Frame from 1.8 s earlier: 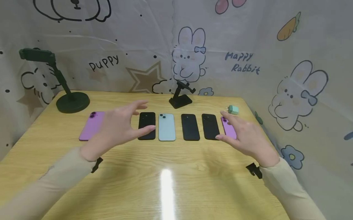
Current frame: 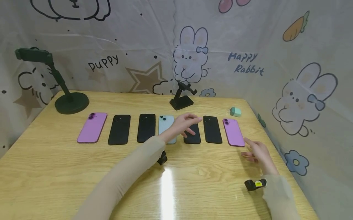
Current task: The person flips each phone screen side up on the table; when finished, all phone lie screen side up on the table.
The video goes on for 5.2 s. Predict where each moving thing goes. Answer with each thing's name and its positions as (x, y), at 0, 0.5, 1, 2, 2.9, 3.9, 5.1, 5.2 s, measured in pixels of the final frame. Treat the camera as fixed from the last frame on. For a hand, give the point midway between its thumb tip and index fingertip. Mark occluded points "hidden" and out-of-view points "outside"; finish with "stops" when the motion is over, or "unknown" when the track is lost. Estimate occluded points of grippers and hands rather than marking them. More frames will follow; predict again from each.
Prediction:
left hand: (199, 118) (215, 121) (219, 121) (221, 121) (225, 124) (225, 122) stops
right hand: (246, 139) (242, 140) (238, 141) (236, 143) (236, 142) stops

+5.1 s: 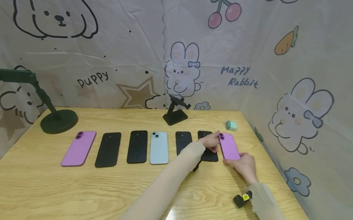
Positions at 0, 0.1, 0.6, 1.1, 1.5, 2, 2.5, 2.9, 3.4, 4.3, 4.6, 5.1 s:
left hand: (218, 134) (218, 135) (220, 132) (221, 132) (220, 130) (221, 132) (221, 131) (223, 130) (221, 130) (217, 132) (218, 134) (219, 135)
right hand: (230, 157) (230, 157) (229, 157) (230, 156) (231, 155) (233, 155) (236, 155) (238, 156) (238, 154) (238, 157) (236, 157) (235, 157)

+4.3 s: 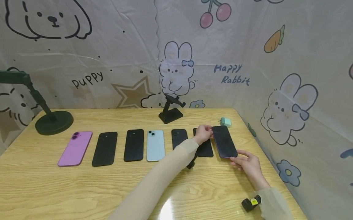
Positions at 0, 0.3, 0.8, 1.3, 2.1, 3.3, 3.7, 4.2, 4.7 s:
left hand: (212, 129) (212, 131) (214, 132) (214, 133) (208, 127) (194, 127) (194, 127) (193, 127) (193, 132)
right hand: (232, 152) (231, 153) (229, 153) (229, 154) (229, 151) (210, 153) stops

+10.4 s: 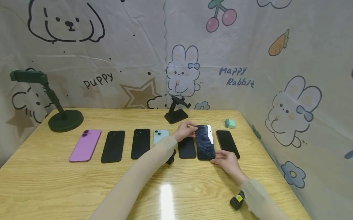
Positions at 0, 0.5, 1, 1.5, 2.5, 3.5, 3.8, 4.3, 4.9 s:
left hand: (196, 127) (198, 127) (198, 128) (198, 128) (200, 131) (180, 129) stops
right hand: (212, 154) (215, 155) (214, 156) (214, 156) (214, 156) (189, 151) stops

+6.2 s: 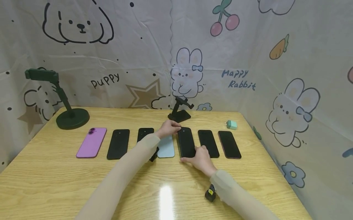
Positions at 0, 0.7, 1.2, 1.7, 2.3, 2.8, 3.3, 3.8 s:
right hand: (188, 151) (186, 151) (188, 149) (189, 149) (194, 148) (196, 148) (197, 151) (196, 154)

